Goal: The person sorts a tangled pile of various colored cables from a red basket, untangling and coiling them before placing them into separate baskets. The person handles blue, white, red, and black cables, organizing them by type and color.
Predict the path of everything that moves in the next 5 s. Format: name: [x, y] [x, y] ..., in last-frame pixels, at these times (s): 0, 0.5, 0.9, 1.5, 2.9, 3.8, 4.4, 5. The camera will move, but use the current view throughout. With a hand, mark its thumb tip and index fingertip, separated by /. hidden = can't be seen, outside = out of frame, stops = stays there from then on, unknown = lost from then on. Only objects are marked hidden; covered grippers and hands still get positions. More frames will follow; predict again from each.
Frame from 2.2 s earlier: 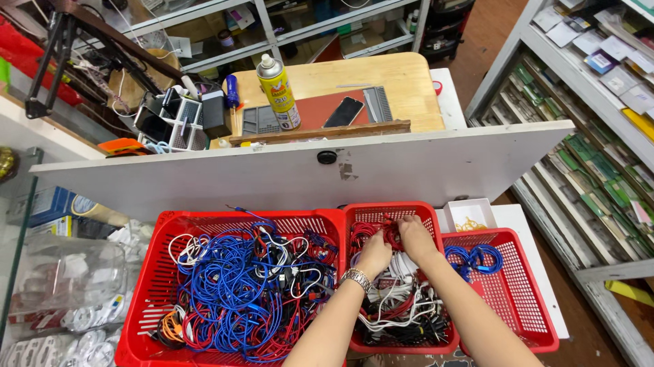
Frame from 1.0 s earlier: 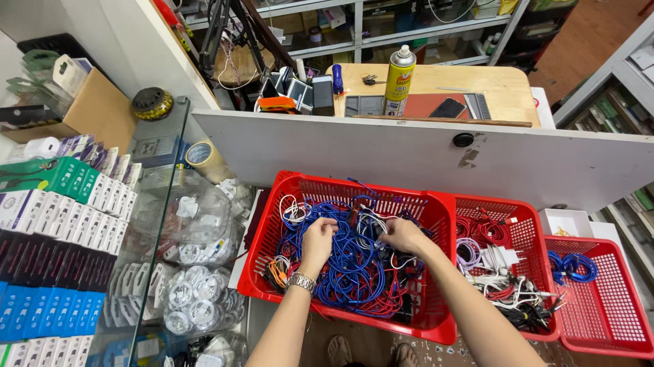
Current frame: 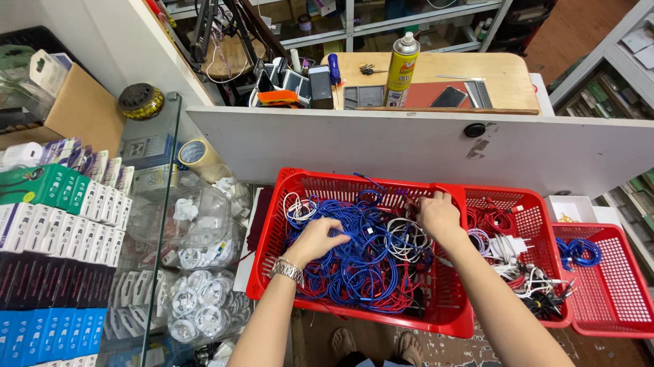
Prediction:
tangled pile of blue and red cables: [349, 253] [357, 241] [347, 236] [356, 234] [345, 240] stops
black power adapter with cord: hidden hidden hidden [415, 271] [467, 256] [404, 274] [370, 263] [373, 231]
loosely coiled white cable: [406, 240] [406, 240] [406, 240] [426, 243] [407, 242] stops
left hand: [348, 241]/[340, 235] [350, 193]/[338, 168] [389, 308]/[376, 265] [337, 201]/[341, 198] [436, 240]/[416, 198] [395, 254]/[400, 240] [370, 242]/[367, 232] [346, 213]/[345, 210]
right hand: [414, 218]/[420, 206] [395, 202]/[400, 196] [407, 282]/[393, 255] [410, 229]/[400, 199] [465, 195]/[459, 208] [437, 206]/[431, 184] [439, 225]/[419, 209] [398, 273]/[389, 252]

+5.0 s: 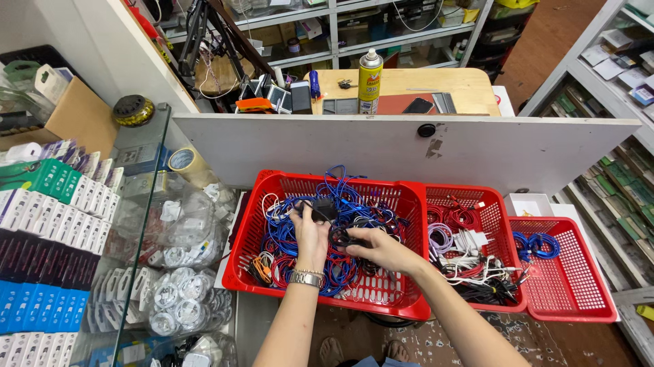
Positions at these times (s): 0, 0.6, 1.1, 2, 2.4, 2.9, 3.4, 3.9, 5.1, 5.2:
black power adapter with cord: [323, 211] [372, 231] [462, 222] [483, 236] [481, 238] stops
loosely coiled white cable: [369, 225] [369, 225] [369, 225] [369, 225] [369, 225] [368, 225] [382, 237] [377, 213] [358, 219] [358, 219]
left hand: [306, 202]/[306, 200] [361, 213]/[359, 211] [444, 203]/[436, 205] [466, 247]/[469, 231] [433, 209]/[436, 204] [310, 218]/[316, 213] [319, 217]/[325, 221] [338, 199]/[347, 212] [351, 187]/[351, 177] [365, 185]/[362, 170]
right hand: [348, 250]/[342, 233] [379, 221]/[369, 218] [464, 231]/[460, 212] [491, 241]/[480, 227] [451, 212]/[447, 203] [347, 235]/[341, 225] [359, 199]/[359, 196] [365, 166]/[363, 164] [384, 213]/[390, 190] [386, 206]/[392, 182]

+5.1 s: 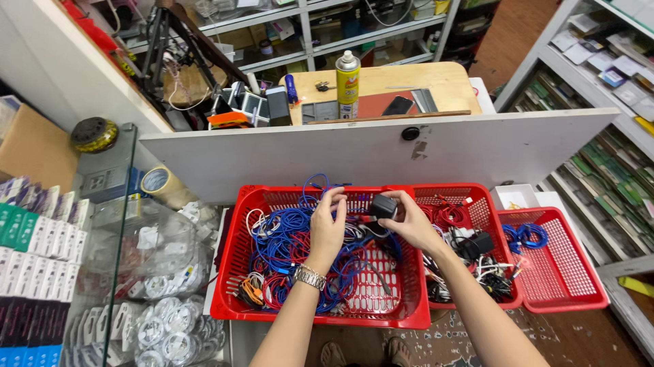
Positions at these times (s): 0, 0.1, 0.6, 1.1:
tangled pile of blue and red cables: [301, 250] [301, 250] [314, 257] [308, 258]
black power adapter with cord: [383, 207] [381, 207] [309, 189] [350, 219]
left hand: [344, 201]/[343, 189] [359, 198]/[354, 181] [328, 197]/[319, 185] [361, 228]/[357, 211]
right hand: [381, 223]/[384, 197] [383, 217]/[386, 190] [375, 267]/[376, 265] [366, 231]/[355, 214]

